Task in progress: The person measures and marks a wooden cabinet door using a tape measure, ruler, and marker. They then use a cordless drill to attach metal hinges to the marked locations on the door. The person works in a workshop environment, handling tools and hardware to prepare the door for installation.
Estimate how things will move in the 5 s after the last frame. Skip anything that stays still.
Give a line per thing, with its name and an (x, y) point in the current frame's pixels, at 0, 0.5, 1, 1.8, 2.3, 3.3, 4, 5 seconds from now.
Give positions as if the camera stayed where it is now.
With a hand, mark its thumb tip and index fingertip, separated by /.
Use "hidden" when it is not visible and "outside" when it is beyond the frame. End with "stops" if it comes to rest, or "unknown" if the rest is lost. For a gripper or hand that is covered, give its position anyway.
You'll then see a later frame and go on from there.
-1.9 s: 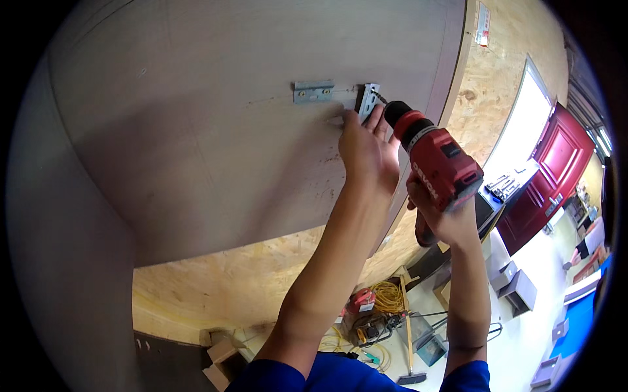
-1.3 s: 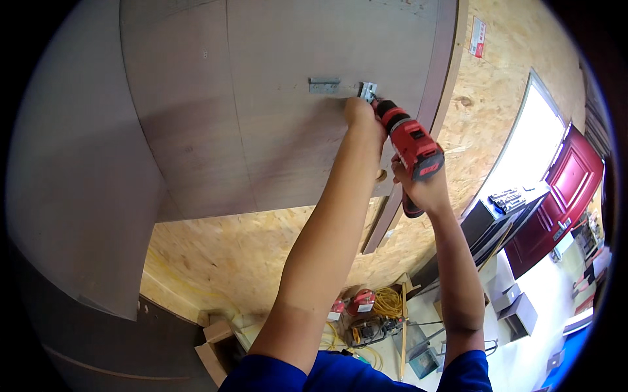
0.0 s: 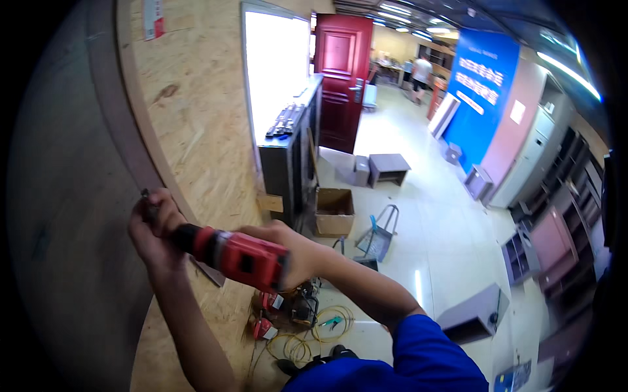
red cordless drill: (240, 257) (419, 320) (495, 336) (511, 325) (526, 315) (536, 316) (525, 341) (524, 342)
small metal hinge plate: (149, 207) (382, 240) (500, 276) (521, 281) (528, 276) (531, 284) (477, 309) (480, 314)
left hand: (144, 196)/(150, 200) (383, 228)/(392, 237) (502, 270)/(505, 277) (521, 277)/(522, 283) (527, 271)/(529, 276) (530, 279)/(531, 286) (481, 307)/(475, 310) (482, 314)/(479, 314)
right hand: (259, 286)/(233, 250) (414, 338)/(418, 299) (486, 349)/(498, 322) (505, 329)/(513, 318) (521, 318)/(525, 314) (533, 319)/(535, 315) (521, 343)/(523, 339) (519, 344)/(522, 340)

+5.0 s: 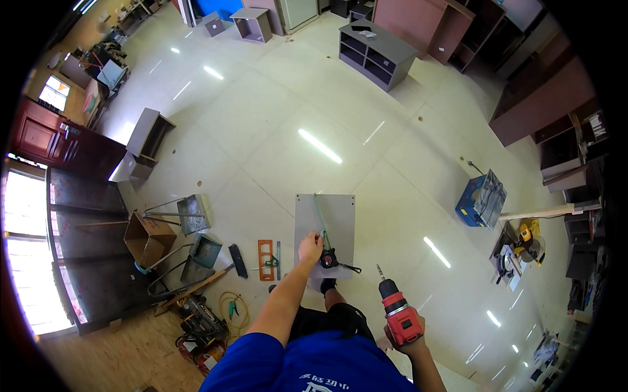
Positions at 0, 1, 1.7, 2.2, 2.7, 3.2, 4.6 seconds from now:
red cordless drill: (400, 316) (396, 318) (403, 315) (402, 311) (401, 291) (397, 287) outside
small metal hinge plate: (318, 238) (300, 229) (304, 222) (302, 221) (297, 216) (304, 219) outside
left hand: (321, 238)/(318, 238) (299, 228)/(300, 224) (307, 225)/(305, 220) (314, 231)/(312, 230) (309, 223)/(308, 222) (312, 226)/(311, 224) outside
right hand: (384, 329)/(391, 318) (381, 330)/(387, 321) (386, 328)/(393, 318) (387, 324)/(394, 313) (393, 322)/(399, 311) (393, 324)/(398, 314) outside

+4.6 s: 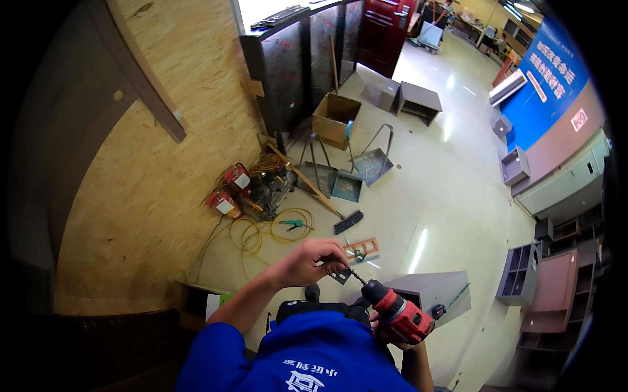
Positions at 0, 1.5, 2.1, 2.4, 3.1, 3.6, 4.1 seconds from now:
red cordless drill: (398, 314) (375, 268) (265, 292) (269, 289) (430, 333) (460, 374) (456, 381)
small metal hinge plate: (341, 274) (308, 285) (187, 271) (202, 249) (384, 272) (427, 291) (447, 292)
left hand: (344, 270)/(344, 265) (302, 274)/(306, 273) (181, 259)/(189, 259) (193, 240)/(202, 237) (381, 271)/(385, 264) (427, 289)/(427, 287) (440, 308)/(446, 301)
right hand: (380, 333)/(378, 326) (367, 289)/(359, 284) (257, 306)/(253, 290) (261, 310)/(255, 286) (419, 336)/(428, 312) (460, 364)/(456, 358) (452, 370)/(454, 367)

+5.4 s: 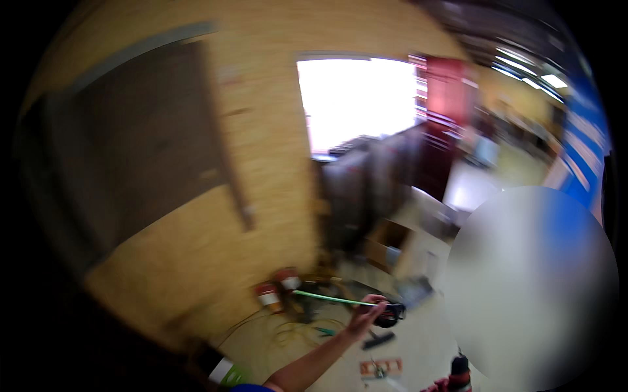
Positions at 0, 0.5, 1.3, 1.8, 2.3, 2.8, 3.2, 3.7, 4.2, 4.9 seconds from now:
red cordless drill: (458, 376) (302, 296) (313, 217) (304, 212) (310, 214) stops
black tape measure with green blade: (388, 314) (187, 225) (209, 141) (207, 136) stops
left hand: (378, 304)/(379, 300) (173, 216)/(184, 221) (194, 136)/(198, 141) (194, 130)/(201, 134) stops
right hand: outside/(442, 383) (280, 301)/(281, 294) (280, 218)/(282, 214) (281, 213)/(284, 210) (291, 218)/(294, 215) (296, 222)/(299, 219) (294, 222)/(297, 218) (291, 220)/(295, 217) (292, 219)/(296, 216) (297, 221)/(301, 218)

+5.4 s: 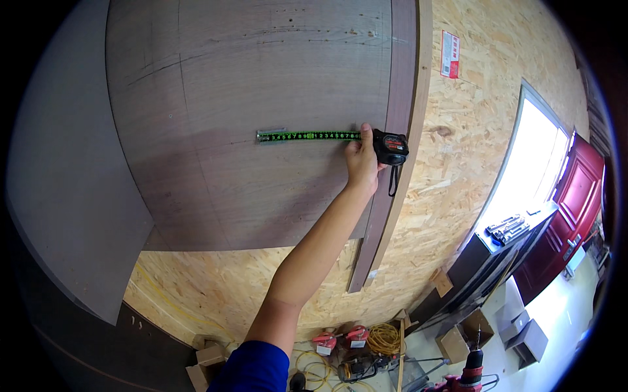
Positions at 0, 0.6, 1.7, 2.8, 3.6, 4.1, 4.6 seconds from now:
red cordless drill: (471, 374) outside hidden hidden hidden hidden hidden
black tape measure with green blade: (390, 148) hidden outside outside outside outside outside
left hand: (365, 124)/(376, 139) (348, 249)/(366, 268) outside outside outside outside outside
right hand: (447, 374)/(453, 365) outside unknown

